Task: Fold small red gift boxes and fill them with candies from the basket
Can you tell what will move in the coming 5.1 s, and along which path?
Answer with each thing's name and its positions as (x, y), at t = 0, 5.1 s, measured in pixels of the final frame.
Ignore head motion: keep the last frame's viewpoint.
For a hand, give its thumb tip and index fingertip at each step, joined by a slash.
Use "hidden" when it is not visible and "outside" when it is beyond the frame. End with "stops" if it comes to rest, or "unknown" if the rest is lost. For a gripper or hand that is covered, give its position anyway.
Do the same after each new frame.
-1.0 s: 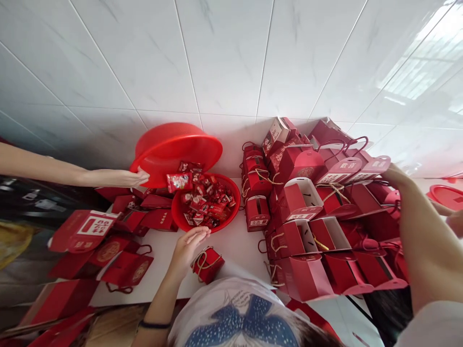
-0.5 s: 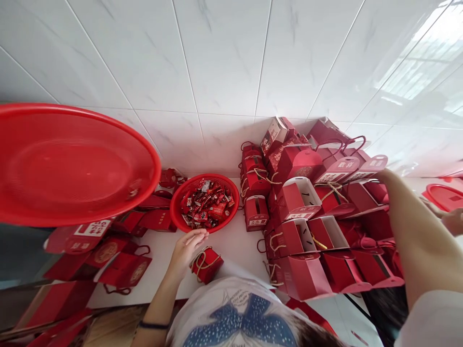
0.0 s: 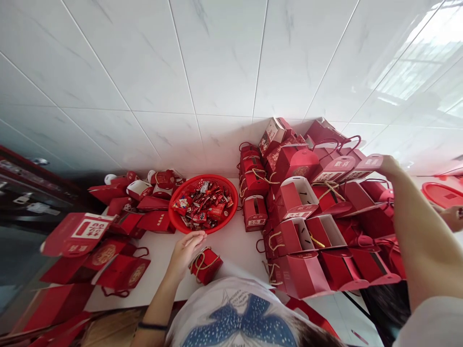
left hand: (205, 236)/(204, 236) (232, 249)/(235, 239)

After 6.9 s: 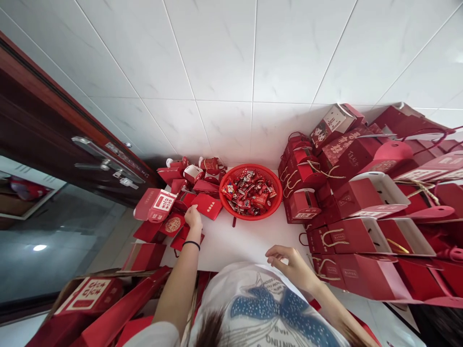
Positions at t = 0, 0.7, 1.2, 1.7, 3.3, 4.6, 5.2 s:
small red folding gift box with white interior: hidden (255, 244) (272, 248) (259, 246) (243, 243) (243, 236) (244, 238)

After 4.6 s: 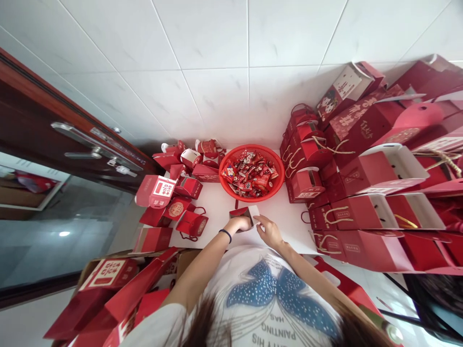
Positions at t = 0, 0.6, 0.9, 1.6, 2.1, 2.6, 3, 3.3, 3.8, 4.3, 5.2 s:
small red gift box with red cord handles: (192, 224) (192, 224) (192, 224) (192, 224) (192, 224) (192, 224) (192, 224) (192, 224) (194, 226) (196, 228) (206, 216)
left hand: (250, 229)/(248, 231) (248, 229)/(248, 232) (250, 229)/(250, 232) (239, 217)/(245, 215) (231, 221)/(242, 212) (228, 227)/(233, 208) (229, 218)/(230, 203) (202, 204)/(205, 198) (194, 217)/(197, 211) (184, 221)/(192, 213) (192, 215)/(201, 210)
right hand: (259, 226)/(251, 218) (260, 224)/(251, 218) (260, 222)/(252, 217) (257, 224)/(251, 216) (251, 227)/(251, 218) (249, 233)/(252, 215) (249, 218)/(253, 207) (258, 212)/(260, 205) (262, 208)/(262, 202) (260, 208)/(259, 202) (240, 224)/(239, 217)

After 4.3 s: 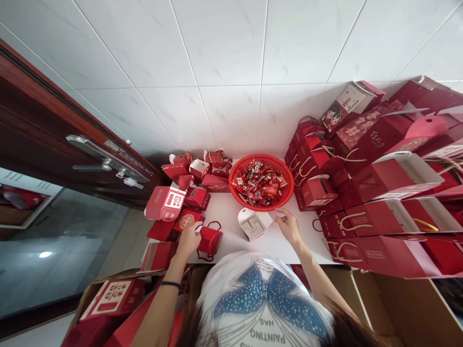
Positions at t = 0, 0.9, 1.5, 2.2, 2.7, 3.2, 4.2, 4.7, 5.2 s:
small red gift box with red cord handles: (209, 240) (220, 227) (234, 214) (234, 216) (229, 217) (205, 218) (231, 222) (226, 222) (226, 222)
left hand: (196, 233)/(203, 224) (205, 226)/(213, 220) (218, 213)/(224, 207) (225, 211)/(234, 206) (220, 224)/(223, 201) (196, 221)/(200, 202) (225, 216)/(227, 209) (245, 235)/(253, 231) (246, 227)/(252, 223)
right hand: (276, 216)/(273, 210) (255, 234)/(253, 227) (237, 221)/(243, 202) (239, 222)/(241, 205) (246, 209)/(243, 218) (245, 222)/(241, 218) (267, 234)/(265, 227) (266, 234)/(265, 228) (273, 221)/(271, 215)

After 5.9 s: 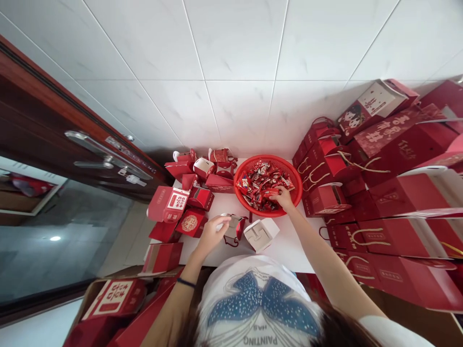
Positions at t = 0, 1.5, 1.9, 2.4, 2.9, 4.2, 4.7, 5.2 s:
square red snack packet with gold print: (272, 194) (263, 208) (266, 199) (277, 198) (275, 202) (254, 234) stops
left hand: (228, 223)/(232, 221) (266, 203)/(264, 201) (269, 197)/(267, 194) (252, 214)/(257, 211) (233, 232)/(240, 229) (240, 236)/(248, 229) (244, 234)/(250, 231) (246, 230)/(251, 229)
right hand: (269, 196)/(273, 188) (276, 214)/(271, 208) (273, 207)/(275, 200) (277, 200)/(279, 195) (276, 201)/(278, 200) (261, 228)/(256, 226) (280, 204)/(279, 191) (276, 197)/(276, 194)

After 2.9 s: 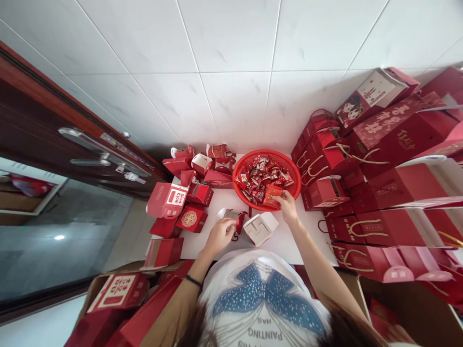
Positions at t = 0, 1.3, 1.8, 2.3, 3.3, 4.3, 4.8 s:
square red snack packet with gold print: (273, 196) (253, 228) stops
small red wrapped candy: hidden hidden hidden hidden (266, 197) (264, 218) (254, 234)
left hand: (231, 226)/(238, 223) (239, 230)/(247, 223) (242, 228)/(248, 225) (244, 224)/(250, 223) (245, 227)/(251, 226) (250, 222)/(255, 215) (241, 228)/(247, 220)
right hand: (273, 195)/(276, 193) (259, 222)/(254, 220) (278, 198)/(277, 185) (274, 191)/(274, 188) (260, 198)/(264, 198) (260, 225)/(260, 220) (255, 230)/(249, 229)

